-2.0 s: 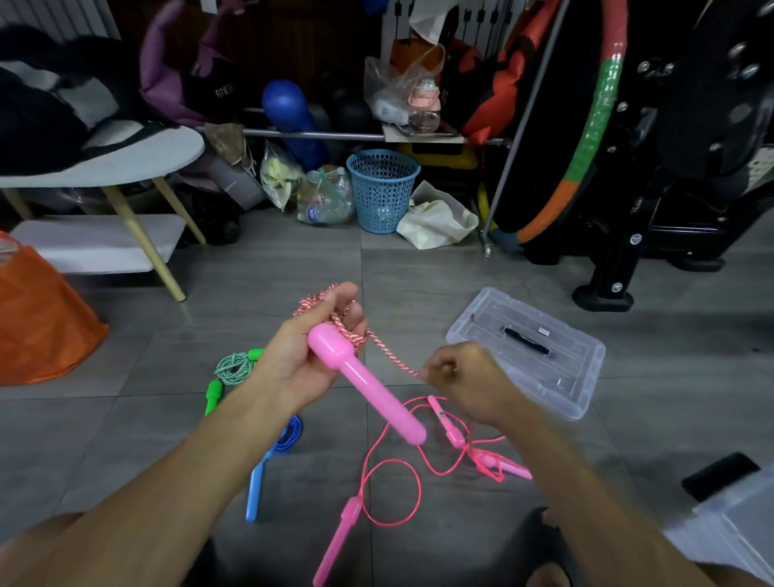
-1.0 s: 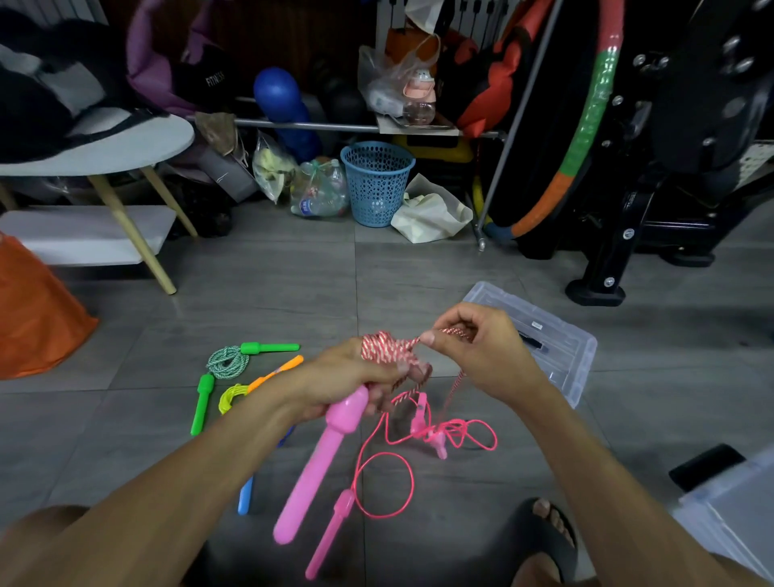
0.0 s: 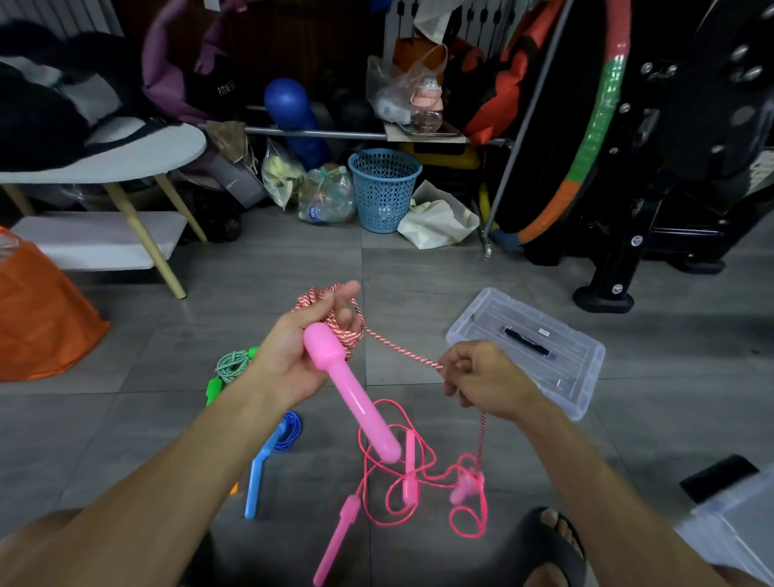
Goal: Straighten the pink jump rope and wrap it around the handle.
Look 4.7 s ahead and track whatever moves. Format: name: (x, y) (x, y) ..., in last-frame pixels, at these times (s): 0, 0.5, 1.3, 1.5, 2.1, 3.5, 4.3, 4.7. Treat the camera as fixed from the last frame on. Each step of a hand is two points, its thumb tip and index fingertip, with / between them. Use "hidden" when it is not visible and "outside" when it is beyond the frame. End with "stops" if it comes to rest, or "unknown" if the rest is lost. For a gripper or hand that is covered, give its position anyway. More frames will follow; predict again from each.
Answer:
pink jump rope with striped cord: (335, 327) (368, 351) (348, 350) (353, 347) (339, 332) (353, 340) (367, 346) (355, 339)
pink jump rope with plain pink cord: (399, 478) (399, 478) (392, 466) (401, 464) (397, 462) (405, 458) (414, 461) (414, 461)
left hand: (339, 296)/(360, 287) (398, 362)/(391, 376) (375, 335)/(361, 353) (365, 322)/(364, 335) (336, 297)/(354, 296) (374, 355)/(372, 366) (393, 380)/(393, 361) (372, 330)/(391, 323)
right hand: (452, 372)/(438, 375) (423, 375)/(409, 356) (474, 329)/(471, 322) (472, 329)/(470, 328) (438, 364)/(430, 376) (483, 385)/(457, 375) (449, 348)/(450, 354) (469, 345)/(473, 357)

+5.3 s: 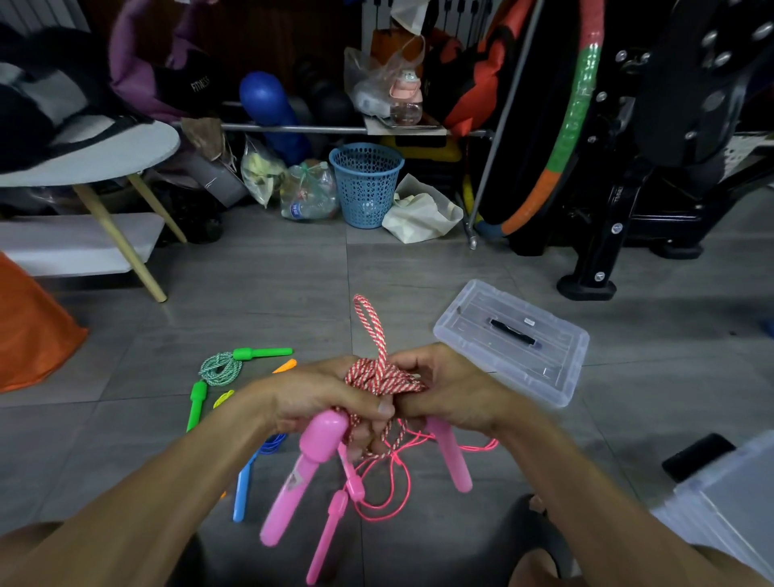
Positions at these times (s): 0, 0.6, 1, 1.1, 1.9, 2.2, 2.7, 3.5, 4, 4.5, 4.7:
pink jump rope with striped cord: (380, 381) (386, 378) (389, 391) (383, 383) (391, 387) (371, 381) (392, 391) (356, 344) (350, 349) (378, 352) (398, 364)
left hand: (394, 421)/(383, 426) (383, 382)/(381, 365) (370, 374)/(361, 377) (365, 365)/(359, 368) (385, 381)/(374, 387) (363, 362)/(357, 371) (388, 373)/(391, 379) (347, 331)/(352, 327) (343, 339)/(351, 346) (364, 343)/(367, 357) (394, 354)/(392, 366)
right hand: (389, 410)/(367, 391) (395, 372)/(401, 382) (407, 359)/(412, 332) (411, 365)/(418, 324) (403, 376)/(380, 361) (487, 330)/(471, 297) (461, 309)/(462, 311) (376, 366)/(391, 359) (441, 380)/(415, 364) (481, 295)/(482, 289) (480, 306)/(474, 305)

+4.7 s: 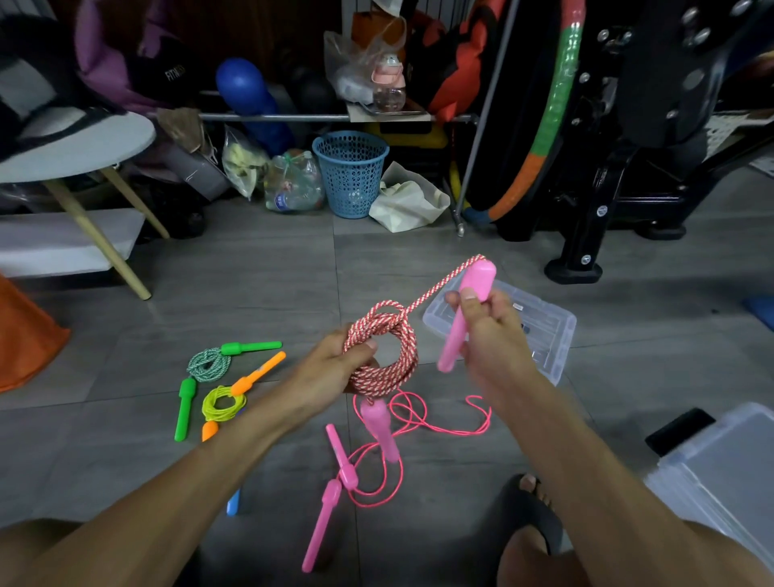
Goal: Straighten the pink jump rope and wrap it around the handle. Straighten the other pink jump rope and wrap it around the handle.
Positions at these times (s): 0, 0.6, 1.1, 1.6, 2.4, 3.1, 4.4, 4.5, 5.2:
pink jump rope with striped cord: (382, 352) (385, 336) (385, 342) (364, 340) (369, 346) (318, 359) (308, 339) stops
pink jump rope with plain pink cord: (385, 448) (385, 448) (385, 448) (385, 448) (385, 448) (385, 448) (385, 448) (385, 448) (365, 437)
left hand: (378, 342)/(376, 355) (377, 319)/(388, 309) (377, 327)/(380, 321) (359, 330)/(359, 322) (357, 328)/(364, 339) (312, 364)/(318, 368) (315, 455)/(321, 432) (327, 466)/(334, 435) (326, 444)/(334, 408)
right hand: (462, 291)/(457, 291) (449, 296)/(446, 285) (412, 320)/(391, 330) (379, 378)/(368, 338) (408, 327)/(394, 331) (316, 333)/(324, 355) (334, 375)/(341, 371) (341, 399)/(348, 394) (351, 415)/(348, 416)

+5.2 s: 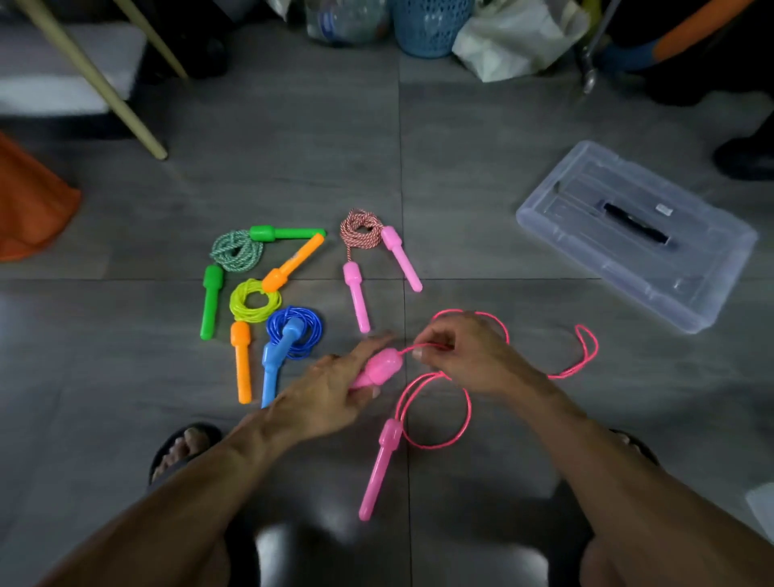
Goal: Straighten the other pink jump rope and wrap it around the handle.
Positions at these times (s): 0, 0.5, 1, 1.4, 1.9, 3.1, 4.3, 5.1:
pink jump rope with plain pink cord: (433, 379) (443, 385) (467, 307) (398, 233) (397, 274) (356, 227) (292, 178) (456, 309)
left hand: (379, 387)/(393, 338) (361, 327)/(345, 375) (450, 258)/(549, 204) (313, 77)/outside (379, 248)/(415, 200) (399, 285)/(443, 218) outside (577, 232)/(587, 228)
right hand: (417, 352)/(414, 354) (463, 302)/(477, 291) (544, 215)/(555, 243) (472, 317)/(479, 324) (570, 215)/(562, 175) (444, 286)/(445, 323) (592, 178)/(585, 214) (706, 57)/(696, 71)

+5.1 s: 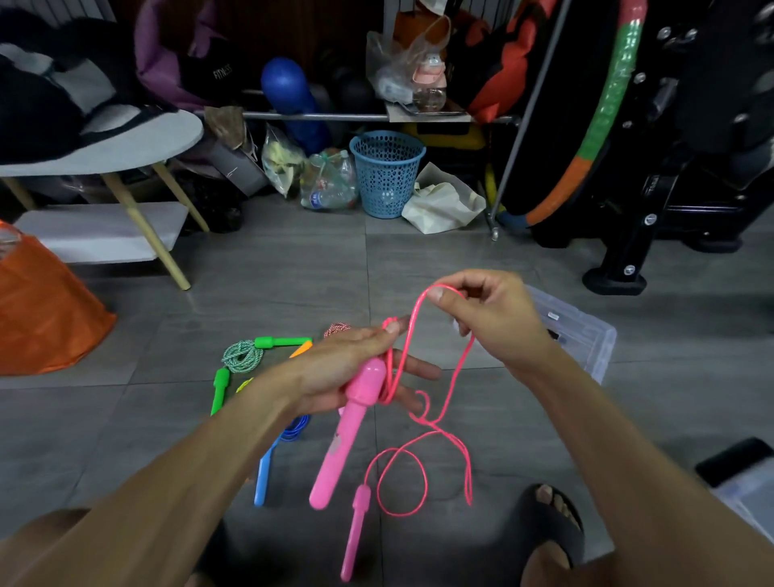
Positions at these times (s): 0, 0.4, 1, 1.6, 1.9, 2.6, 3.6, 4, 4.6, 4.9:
pink jump rope with plain pink cord: (389, 367) (374, 339) (323, 310) (376, 352) (393, 368) (345, 317) (381, 336) (381, 370) (342, 311) (317, 293)
left hand: (403, 330)/(423, 330) (400, 334)/(422, 298) (342, 291)/(330, 266) (399, 348)/(409, 357) (420, 346)/(438, 349) (363, 301)/(370, 265) (409, 343)/(400, 350) (414, 367)/(441, 353) (338, 267)/(362, 249) (323, 265)/(325, 250)
right hand: (429, 291)/(428, 294) (416, 321)/(421, 320) (450, 363)/(454, 357) (420, 335)/(408, 311) (430, 302)/(441, 292) (442, 329)/(441, 333) (434, 326)/(432, 332) (429, 313)/(441, 290) (413, 334)/(426, 337) (428, 325)/(428, 326)

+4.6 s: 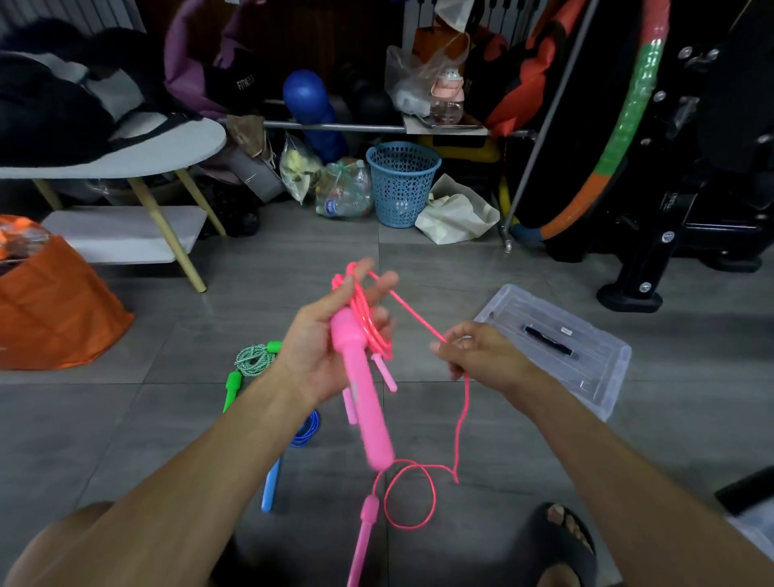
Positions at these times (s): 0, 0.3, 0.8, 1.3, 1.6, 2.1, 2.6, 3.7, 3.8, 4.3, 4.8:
pink jump rope with plain pink cord: (362, 321) (338, 303) (361, 326) (408, 381) (397, 359) (343, 315) (353, 318) (405, 368) (392, 351) (356, 319) (362, 328)
left hand: (363, 278)/(384, 261) (347, 275)/(348, 261) (392, 335)/(387, 324) (435, 340)/(462, 360) (427, 352)/(456, 335) (330, 265)/(366, 254) (366, 291)/(350, 264) (427, 347)/(463, 347) (401, 316)/(447, 317) (349, 278)/(383, 259) (389, 333)/(383, 288)
right hand: (430, 346)/(443, 350) (446, 337)/(446, 339) (425, 378)/(413, 379) (437, 327)/(461, 324) (442, 314)/(449, 313) (448, 322)/(453, 341) (421, 413)/(387, 406) (445, 317)/(453, 315) (453, 340)/(452, 324) (443, 346)/(445, 365) (456, 361)/(444, 367)

